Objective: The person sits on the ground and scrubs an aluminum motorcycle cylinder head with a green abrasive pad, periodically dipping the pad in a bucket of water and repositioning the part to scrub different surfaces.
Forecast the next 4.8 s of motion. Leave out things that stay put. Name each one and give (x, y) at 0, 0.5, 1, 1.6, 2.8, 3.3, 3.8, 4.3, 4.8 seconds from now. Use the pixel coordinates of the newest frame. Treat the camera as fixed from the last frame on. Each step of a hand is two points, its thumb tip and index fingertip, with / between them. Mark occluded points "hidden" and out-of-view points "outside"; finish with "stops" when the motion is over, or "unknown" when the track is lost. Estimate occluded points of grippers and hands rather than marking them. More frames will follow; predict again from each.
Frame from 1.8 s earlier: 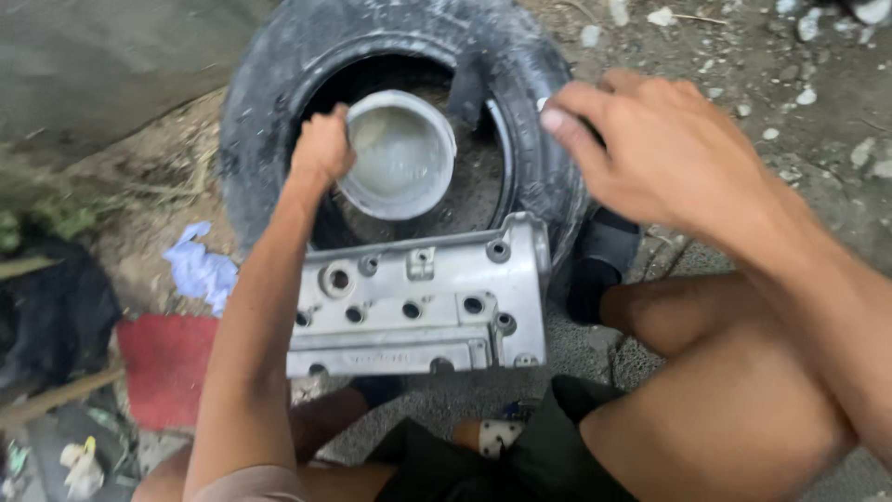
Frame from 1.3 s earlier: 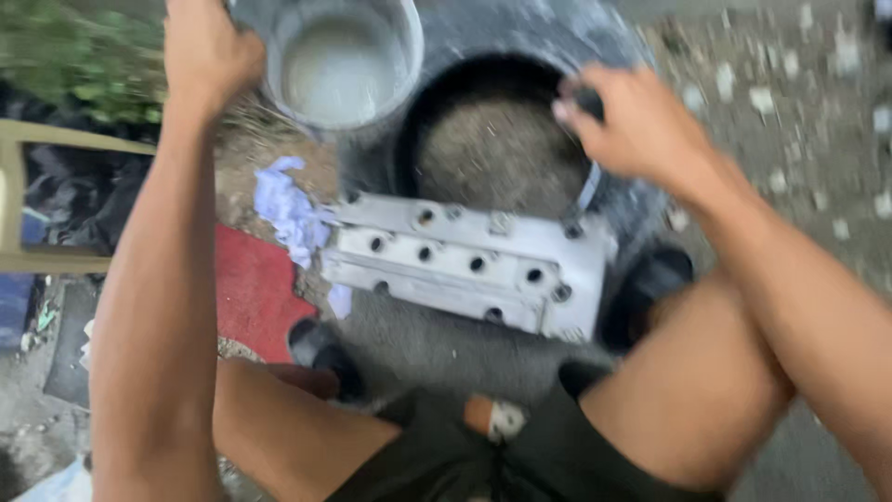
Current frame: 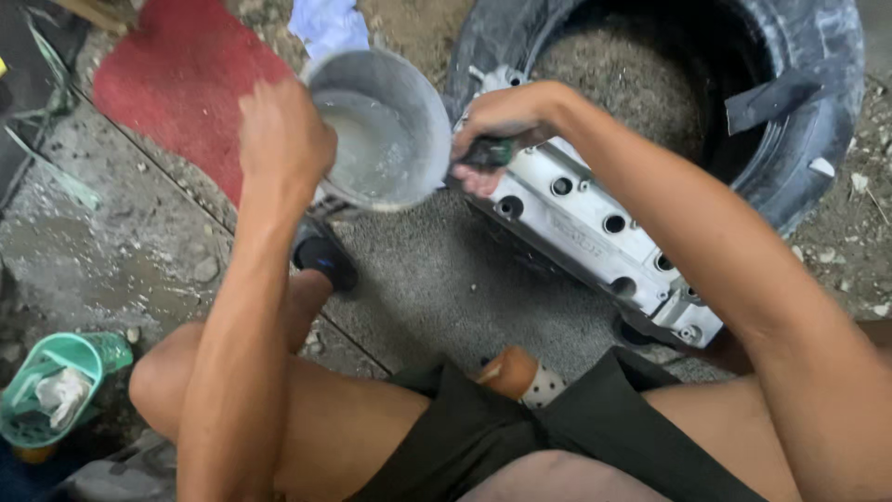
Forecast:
small white plastic bucket: (374, 131) (370, 119) (387, 96) (384, 106) (402, 270) (421, 275) stops
green and black abrasive pad: (486, 152) (401, 108) (459, 111) (634, 126) (691, 119) (703, 125) (666, 122) (692, 137) (706, 141)
left hand: (306, 121)/(299, 110) (307, 115)/(298, 102) (341, 84)/(340, 76) (333, 93)/(330, 86) (343, 270)/(311, 247) (404, 262)/(395, 274) (321, 127)/(334, 128) (581, 189)/(571, 138) (584, 177)/(569, 146)
right hand: (458, 158)/(465, 180) (390, 130)/(391, 136) (412, 114)/(422, 128) (608, 114)/(598, 121) (687, 137)/(678, 120) (692, 144)/(685, 127) (657, 140)/(655, 131) (685, 158)/(680, 151) (702, 162)/(705, 164)

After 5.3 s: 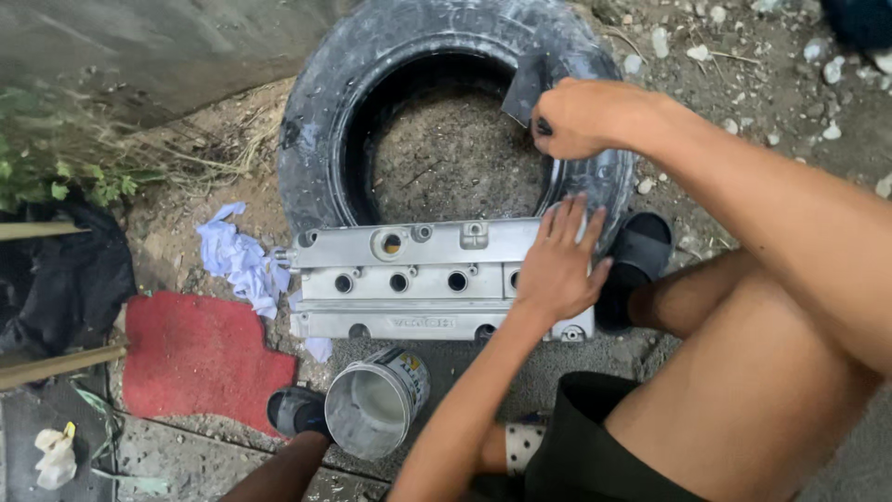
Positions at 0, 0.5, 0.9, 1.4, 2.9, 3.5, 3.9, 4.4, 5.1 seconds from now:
green and black abrasive pad: (542, 127) (529, 130) (512, 121) (523, 132) (510, 139) (512, 135) (515, 133) (522, 129) (516, 135)
left hand: (615, 256)/(597, 202) (436, 271)/(415, 227) (550, 231)/(513, 202) (523, 353)/(525, 298) (418, 333)/(394, 311) (317, 317)/(318, 315) (459, 334)/(439, 314) (537, 321)/(530, 320) (432, 331)/(422, 312)
right hand: (548, 145)/(542, 137) (535, 147)/(539, 138) (519, 140)/(523, 135) (526, 153)/(531, 141) (514, 158)/(541, 141) (519, 146)/(520, 139) (514, 149)/(513, 138) (527, 145)/(526, 129) (518, 150)/(518, 140)

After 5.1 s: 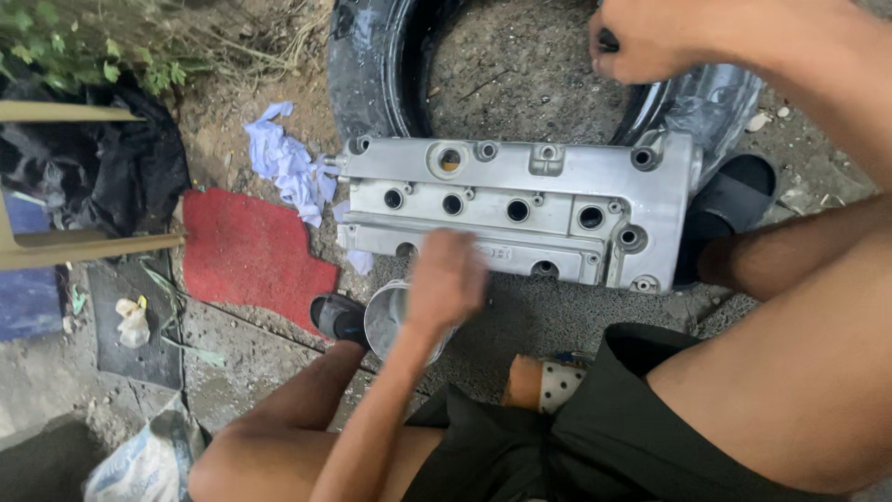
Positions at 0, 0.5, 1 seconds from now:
green and black abrasive pad: (608, 40) (621, 27) (727, 26)
left hand: (475, 260)/(467, 239) (406, 297)/(398, 303) (440, 277)/(455, 284)
right hand: (607, 60)/(608, 48) (609, 51)/(605, 44) (693, 60)/(696, 42)

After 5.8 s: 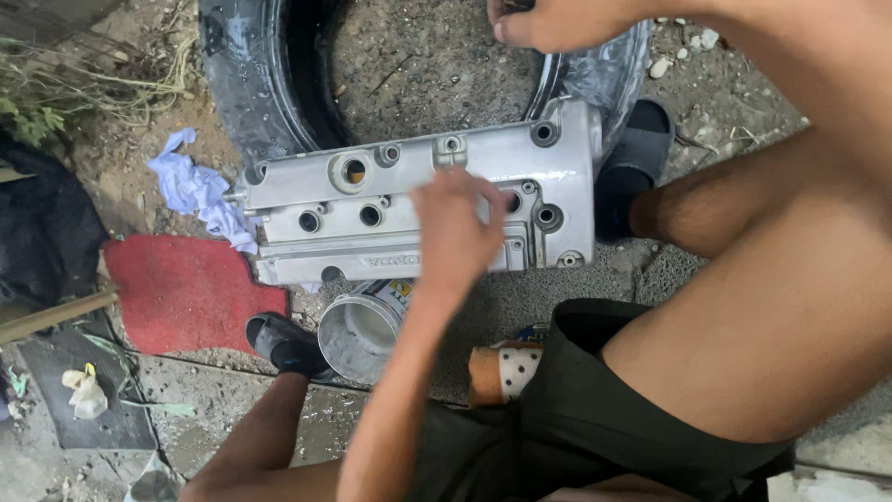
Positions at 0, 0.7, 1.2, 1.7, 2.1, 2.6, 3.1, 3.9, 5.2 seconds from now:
green and black abrasive pad: hidden hidden outside outside (520, 3) outside (501, 4) (468, 164) (443, 220)
left hand: (503, 198)/(500, 206) (267, 243)/(281, 252) (391, 309)/(390, 309) (361, 290)/(371, 294) (292, 263)/(288, 244) (321, 273)/(291, 245) (320, 289)/(297, 255) (491, 248)/(432, 220) (434, 241)/(429, 222)

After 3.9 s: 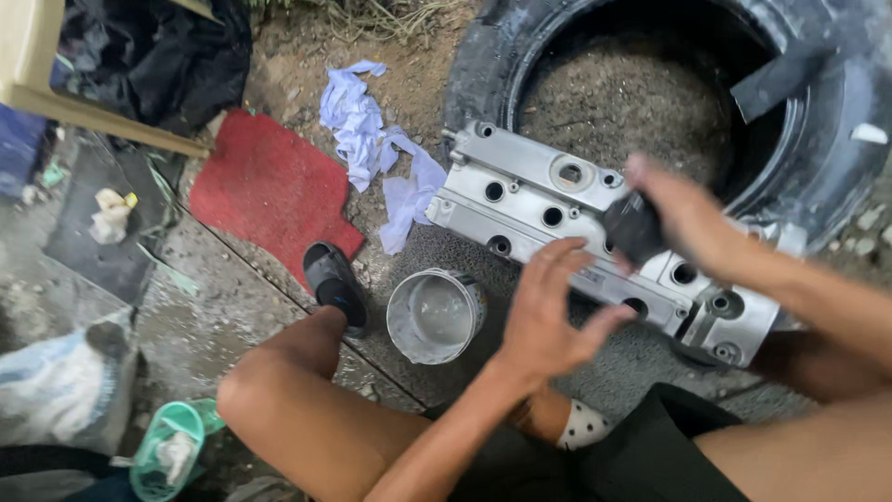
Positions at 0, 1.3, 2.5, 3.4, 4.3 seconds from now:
green and black abrasive pad: (636, 229) (587, 261) (585, 268) (435, 227) (423, 210)
left hand: (622, 308)/(588, 254) (570, 273)/(567, 255) (563, 277)/(577, 232) (450, 238)/(430, 221) (418, 246)/(426, 219)
right hand: (643, 160)/(630, 198) (600, 258)/(588, 234) (604, 243)/(605, 245) (528, 159)/(543, 139) (493, 156)/(518, 151)

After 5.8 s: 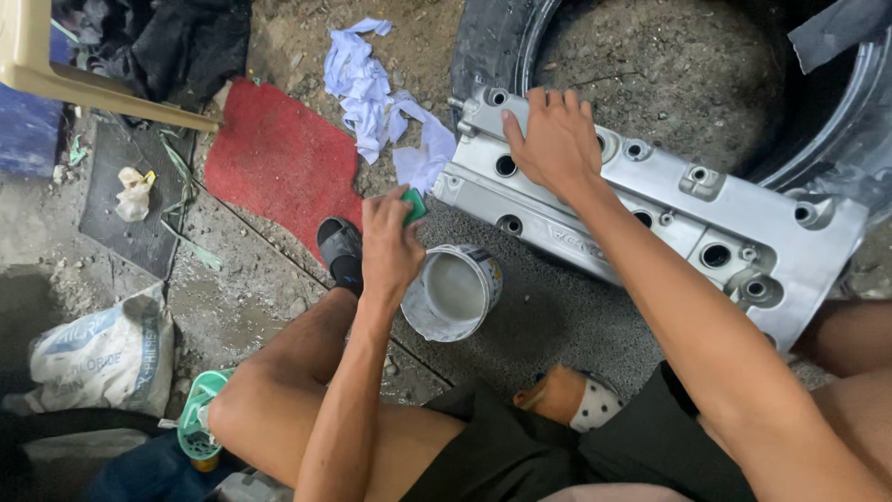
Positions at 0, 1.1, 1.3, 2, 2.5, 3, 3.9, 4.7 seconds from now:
green and black abrasive pad: (411, 205) (440, 202) (435, 194) (439, 195) (438, 181) (439, 177) (432, 183) (409, 213)
left hand: (412, 224)/(411, 205) (450, 209)/(439, 194) (448, 210)/(436, 188) (445, 206)/(438, 183) (440, 201)/(434, 177) (441, 197)/(441, 176) (447, 195)/(443, 173) (422, 220)/(415, 206)

